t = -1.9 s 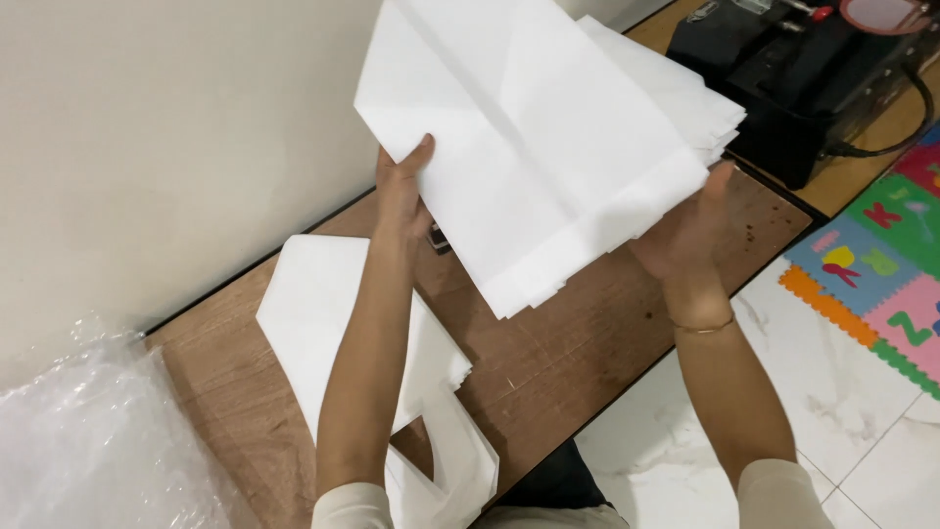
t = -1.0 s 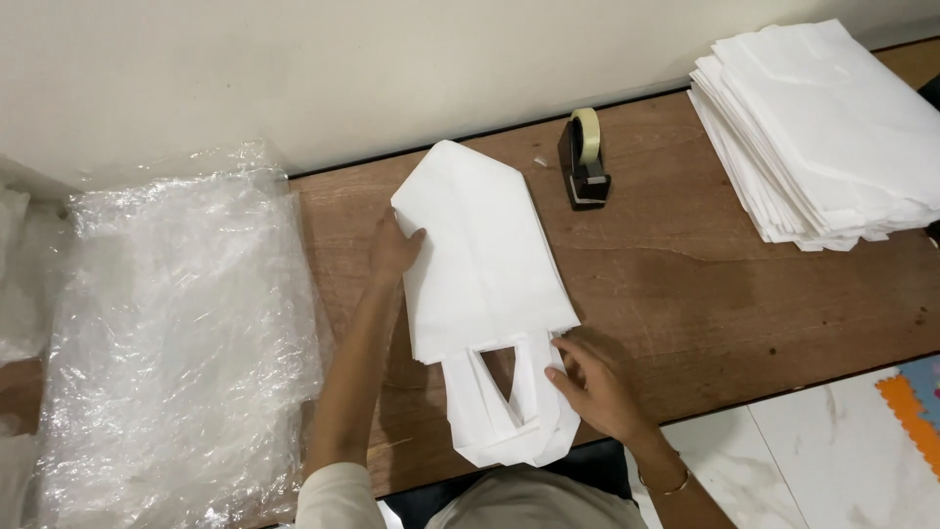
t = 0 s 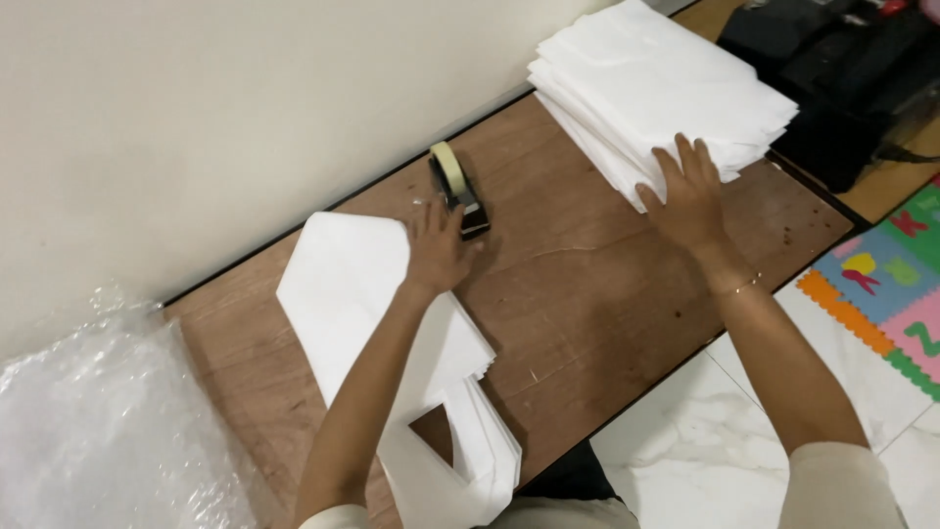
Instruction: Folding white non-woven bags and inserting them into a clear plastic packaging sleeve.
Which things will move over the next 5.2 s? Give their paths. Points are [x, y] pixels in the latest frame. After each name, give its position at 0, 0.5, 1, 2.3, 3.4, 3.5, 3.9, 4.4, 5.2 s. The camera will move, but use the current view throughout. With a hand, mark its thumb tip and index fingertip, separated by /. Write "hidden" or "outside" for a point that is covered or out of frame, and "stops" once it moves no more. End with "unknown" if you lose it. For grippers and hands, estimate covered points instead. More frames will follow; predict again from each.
white non-woven bag: [664, 88] [665, 98] [680, 97] [375, 320] [378, 315] [378, 315] [378, 315] [378, 315] hidden
white non-woven bag: hidden hidden hidden [661, 98] [661, 98] [661, 98] [674, 85] [535, 98] [377, 324]
left hand: [481, 247]/[460, 206] [582, 260]/[587, 219] [596, 195]/[594, 126] [321, 319]/[275, 303] [537, 242]/[530, 196] [578, 242]/[578, 197] [601, 207]/[591, 151] [440, 121]/[423, 97] [317, 323]/[281, 319]
right hand: [637, 187]/[653, 153] [663, 192]/[679, 165] [795, 145]/[744, 136] [475, 424]/[469, 379] [645, 185]/[658, 146] [651, 187]/[656, 156] [702, 141]/[704, 141] [752, 129]/[718, 94] [467, 438]/[461, 396]

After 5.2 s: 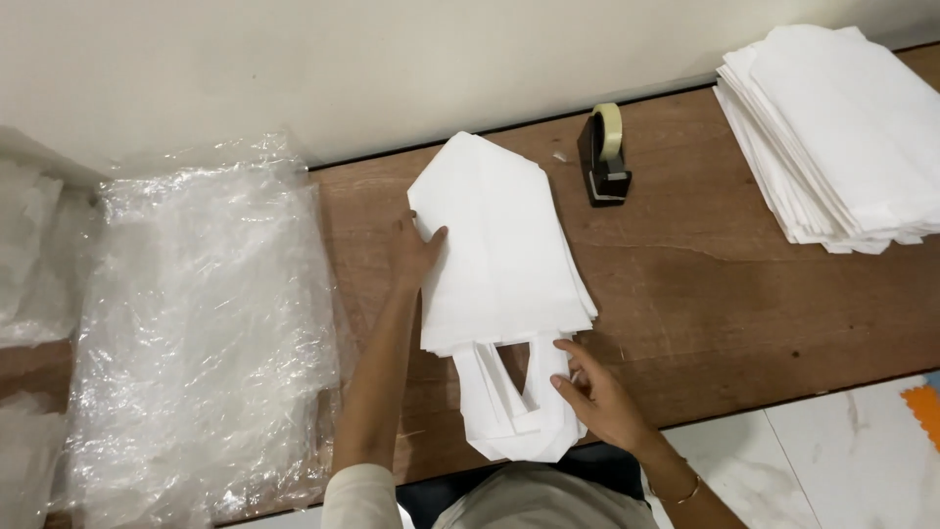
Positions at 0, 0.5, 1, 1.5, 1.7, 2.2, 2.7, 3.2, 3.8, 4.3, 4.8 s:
white non-woven bag: [840, 129] [840, 129] [840, 129] [879, 128] [888, 121] [730, 160] [544, 108] [491, 160] [495, 248] stops
left hand: [443, 227]/[410, 212] [501, 241]/[477, 212] [682, 222]/[682, 181] [753, 236]/[736, 200] [780, 186]/[733, 168] [732, 105]/[697, 69] [448, 117]/[418, 64] [427, 148]/[398, 101] [434, 250]/[410, 218] [475, 231]/[443, 192] [516, 217]/[491, 191]
right hand: [559, 375]/[562, 338] [530, 340]/[520, 307] [813, 209]/[845, 167] [846, 199]/[845, 195] outside [708, 258]/[698, 234] [711, 256]/[636, 255] [676, 224]/[611, 214] [569, 387]/[585, 333] [529, 336]/[532, 291] [506, 364]/[496, 325]

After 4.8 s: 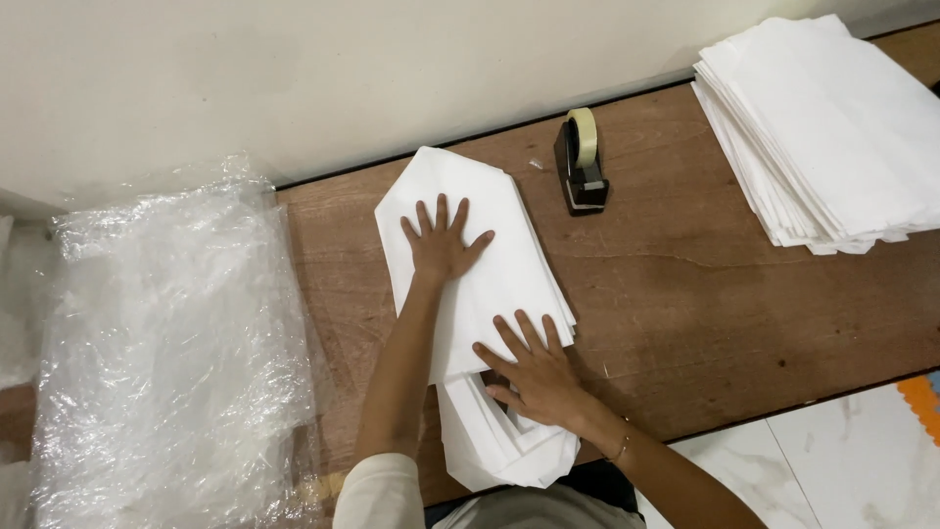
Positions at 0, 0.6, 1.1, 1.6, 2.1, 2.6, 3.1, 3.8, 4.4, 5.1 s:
white non-woven bag: [822, 125] [822, 125] [873, 125] [768, 130] [616, 155] [461, 248] [469, 254] stops
white non-woven bag: hidden hidden hidden [839, 125] [839, 125] [839, 125] [839, 125] [839, 125] [847, 135] [699, 134]
left hand: [491, 233]/[465, 205] [627, 202]/[617, 161] [784, 222]/[752, 194] [822, 94]/[743, 70] [533, 88]/[520, 34] [412, 245]/[393, 217] [432, 243]/[395, 200] [495, 218]/[473, 194] [752, 273]/[754, 236] [702, 119]/[639, 48]
right hand: [485, 387]/[474, 346] [735, 234]/[761, 199] [841, 203]/[843, 205] [757, 235]/[753, 246] [827, 199]/[759, 135] [543, 387]/[560, 322] [529, 358]/[540, 315] [567, 337]/[552, 311] [808, 227]/[812, 208] [791, 306]/[806, 215]

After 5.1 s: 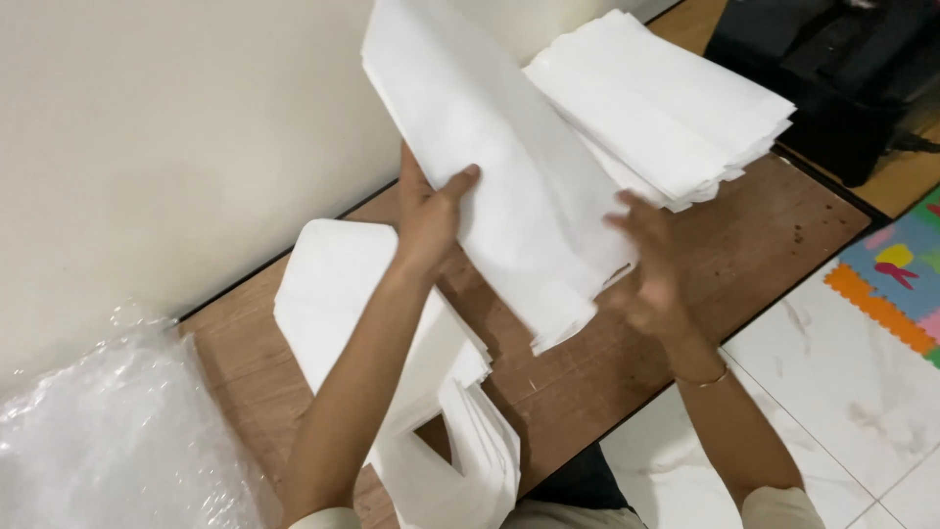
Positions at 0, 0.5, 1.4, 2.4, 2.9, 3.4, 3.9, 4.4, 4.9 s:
white non-woven bag: [499, 169] [271, 231] [377, 322] [374, 329] [374, 329] [374, 329] [374, 329] hidden hidden
white non-woven bag: [661, 103] [661, 103] [661, 103] [661, 103] [669, 110] [520, 176] [343, 200] [370, 320] [376, 329]
left hand: [478, 167]/[412, 121] [215, 277]/[174, 244] [333, 322]/[284, 297] [452, 238]/[429, 204] [626, 231]/[601, 204] [505, 146]/[467, 119] [231, 232]/[201, 202] [314, 325]/[282, 313] [346, 306]/[302, 279]
right hand: [610, 300]/[604, 212] [488, 377]/[417, 376] [462, 434]/[457, 379] [577, 238]/[589, 204] [673, 194]/[671, 183] [572, 300]/[567, 224] [526, 246]/[425, 261] [463, 416]/[464, 354] [428, 411]/[426, 364]

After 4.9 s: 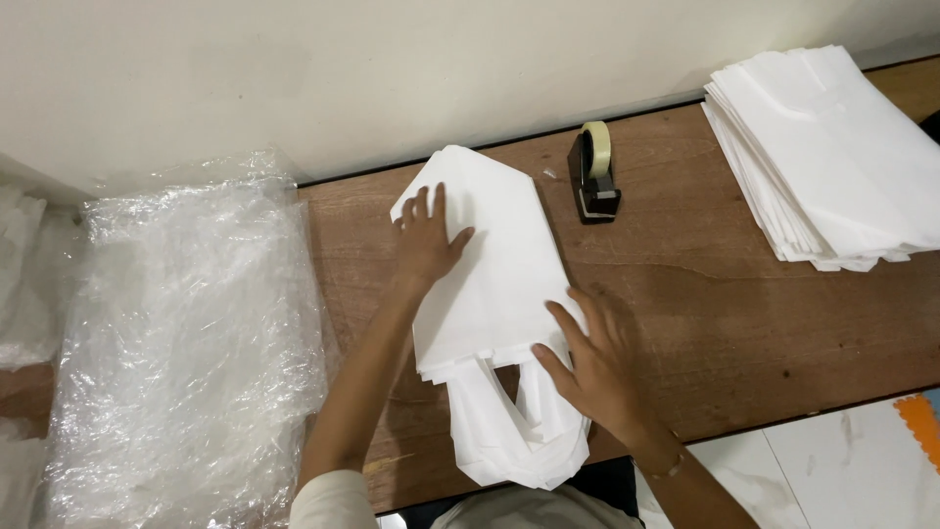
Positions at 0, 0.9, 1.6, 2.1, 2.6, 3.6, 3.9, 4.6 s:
white non-woven bag: [825, 150] [825, 150] [869, 162] [627, 134] [486, 261] [496, 264] stops
white non-woven bag: hidden hidden hidden [859, 157] [859, 157] [859, 157] [859, 157] [894, 189]
left hand: [471, 228]/[439, 187] [654, 236]/[658, 198] [774, 218]/[803, 154] [554, 90]/[541, 56] [425, 248]/[392, 213] [506, 224]/[477, 199] [623, 217]/[614, 172] [740, 179]/[690, 191]
right hand: [535, 350]/[545, 307] [802, 243]/[840, 204] outside [897, 197]/[788, 139] [554, 384]/[592, 318] [536, 371]/[526, 342] [787, 257]/[812, 213] outside

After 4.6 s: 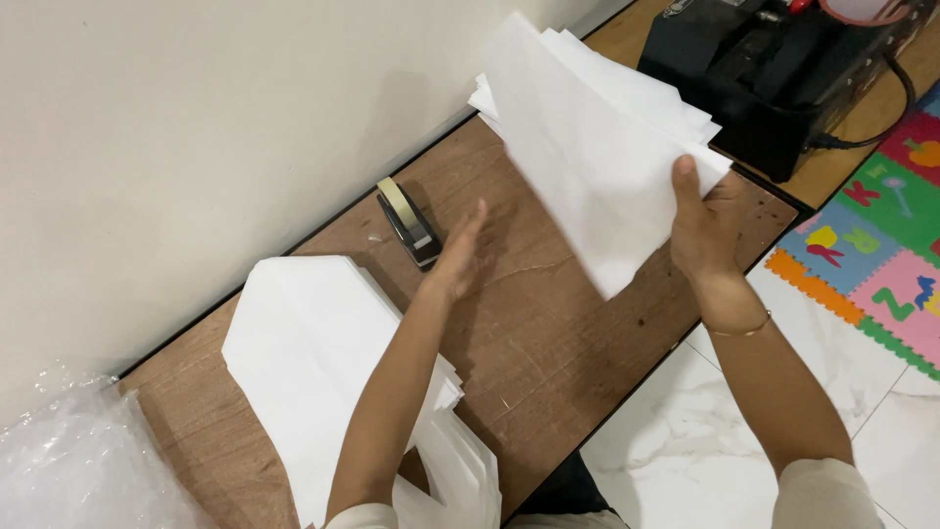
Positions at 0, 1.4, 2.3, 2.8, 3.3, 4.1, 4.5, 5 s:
white non-woven bag: [595, 159] [324, 374] [330, 371] [330, 371] [330, 371] hidden hidden hidden
white non-woven bag: hidden [573, 125] [573, 125] [601, 119] [604, 207] [280, 323] [322, 379] [334, 370]
left hand: [487, 196]/[474, 210] [277, 365]/[252, 348] [323, 266]/[301, 263] [543, 272]/[539, 234] [523, 200]/[525, 180] [222, 362]/[186, 358] [268, 404]/[211, 386] [350, 341]/[324, 313]
right hand: [684, 152]/[664, 169] [446, 471]/[430, 434] [474, 316]/[472, 286] [612, 213]/[607, 191] [638, 162]/[627, 172] [404, 438]/[402, 347] [434, 485]/[419, 421] [381, 492]/[361, 446]

